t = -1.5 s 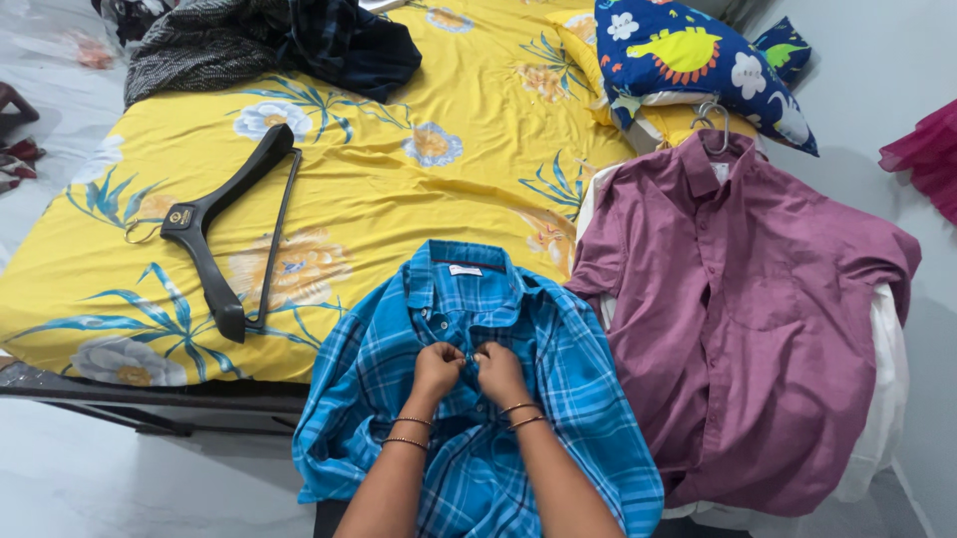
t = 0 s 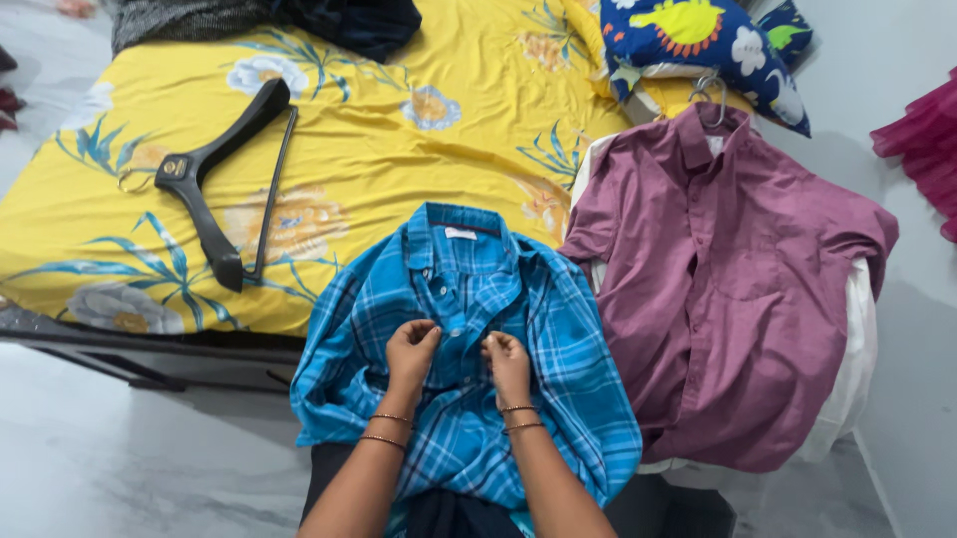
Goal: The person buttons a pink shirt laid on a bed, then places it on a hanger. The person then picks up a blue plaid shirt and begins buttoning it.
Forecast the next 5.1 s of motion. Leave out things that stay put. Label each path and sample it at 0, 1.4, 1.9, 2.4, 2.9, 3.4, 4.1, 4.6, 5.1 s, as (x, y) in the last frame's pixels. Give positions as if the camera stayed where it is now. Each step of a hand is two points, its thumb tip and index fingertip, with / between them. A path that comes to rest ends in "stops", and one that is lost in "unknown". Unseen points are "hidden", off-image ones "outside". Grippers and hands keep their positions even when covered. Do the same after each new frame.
left hand: (438, 329)/(434, 327) (451, 381)/(452, 385) (450, 382)/(448, 392) (445, 380)/(441, 381) (459, 393)/(454, 383) (458, 393)/(455, 383) (438, 267)/(433, 249) (433, 349)/(422, 319) (426, 373)/(435, 358)
right hand: (491, 339)/(490, 338) (459, 390)/(461, 386) (466, 381)/(470, 379) (461, 390)/(461, 391) (468, 384)/(465, 385) (469, 383)/(471, 389) (536, 259)/(531, 259) (459, 325)/(476, 303) (460, 297)/(474, 294)

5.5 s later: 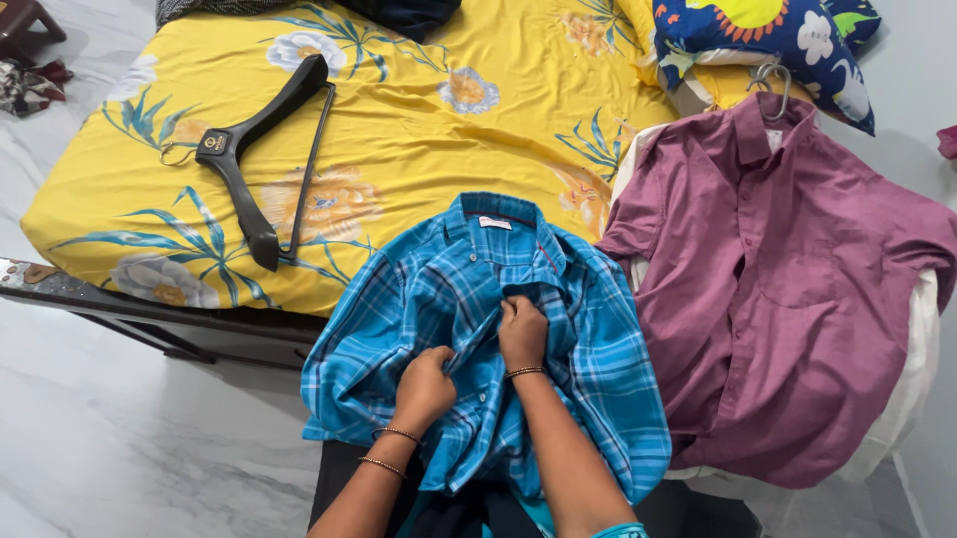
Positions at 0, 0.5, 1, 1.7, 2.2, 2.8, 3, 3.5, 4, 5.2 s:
left hand: (442, 373)/(451, 354) (492, 336)/(492, 323) (485, 323)/(483, 320) (489, 331)/(486, 326) (474, 318)/(472, 319) (442, 322)/(438, 312) (451, 355)/(441, 342) (460, 364)/(459, 362) (451, 353)/(460, 350) (456, 359)/(453, 364)
right hand: (505, 300)/(510, 300) (498, 314)/(496, 319) (499, 325)/(495, 323) (496, 330)/(497, 333) (506, 316)/(506, 317) (493, 321)/(498, 317) (467, 354)/(469, 348) (471, 361)/(473, 356) (466, 368)/(468, 358) (471, 364)/(474, 366)

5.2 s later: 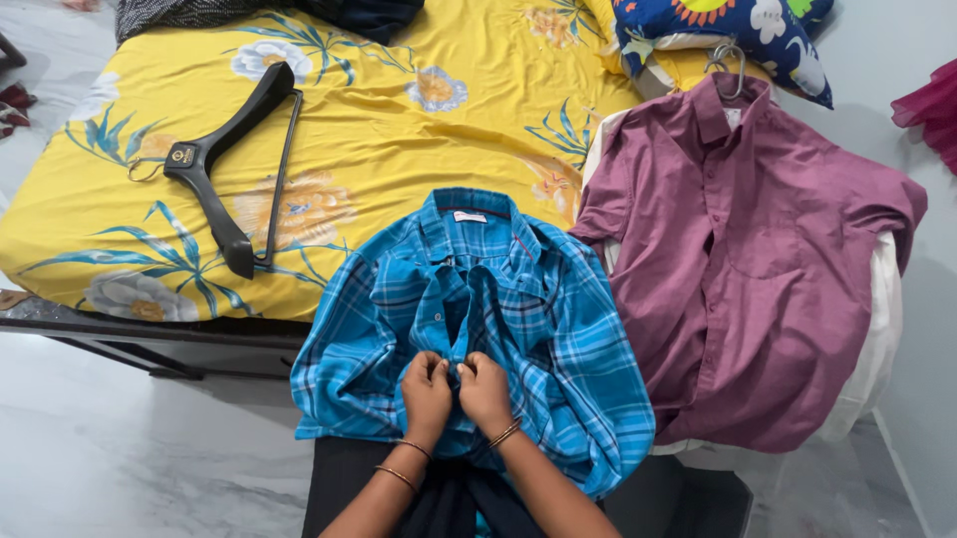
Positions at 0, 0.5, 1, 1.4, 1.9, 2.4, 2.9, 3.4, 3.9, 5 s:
blue plaid shirt: (471, 338) (473, 337) (479, 336) (478, 330) (485, 338) (492, 337) (490, 350) (486, 320) (486, 229) (479, 276)
left hand: (444, 361)/(441, 366) (455, 365)/(453, 366) (451, 367)/(447, 370) (392, 318)/(368, 304) (474, 264)/(442, 258) (424, 245)/(410, 246) (376, 257)/(372, 255) (382, 157)/(378, 160) (455, 117)/(417, 55) (318, 310)/(310, 307)
right hand: (460, 365)/(463, 367) (460, 370)/(465, 372) (474, 362)/(479, 365) (557, 315)/(559, 324) (534, 271)/(547, 269) (607, 244)/(601, 233) (645, 279)/(651, 255) (606, 175)/(598, 163) (554, 114)/(608, 67) (639, 352)/(651, 344)

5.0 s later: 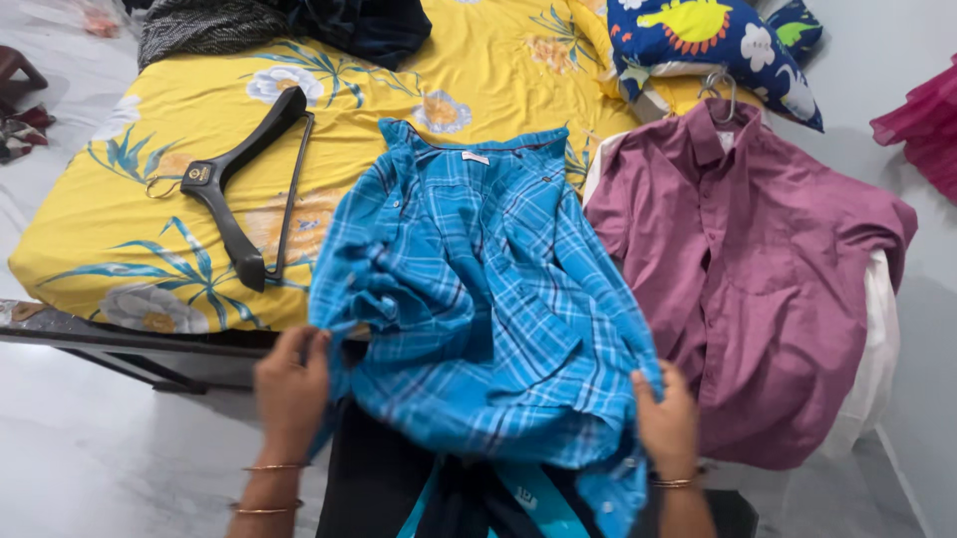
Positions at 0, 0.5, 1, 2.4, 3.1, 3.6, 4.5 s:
blue plaid shirt: (481, 299) (478, 320) (476, 326) (488, 331) (496, 318) (492, 340) (485, 336)
left hand: (326, 329)/(318, 327) (388, 398)/(371, 384) (379, 357)/(376, 352) (410, 374)/(392, 356) (472, 415)/(491, 403) (467, 496)/(476, 489) (454, 283)/(437, 276)
right hand: (637, 376)/(650, 368) (589, 421)/(606, 392) (543, 434)/(558, 418) (506, 437)/(504, 427) (534, 429)/(530, 422) (558, 494)/(554, 489) (533, 361)/(555, 358)

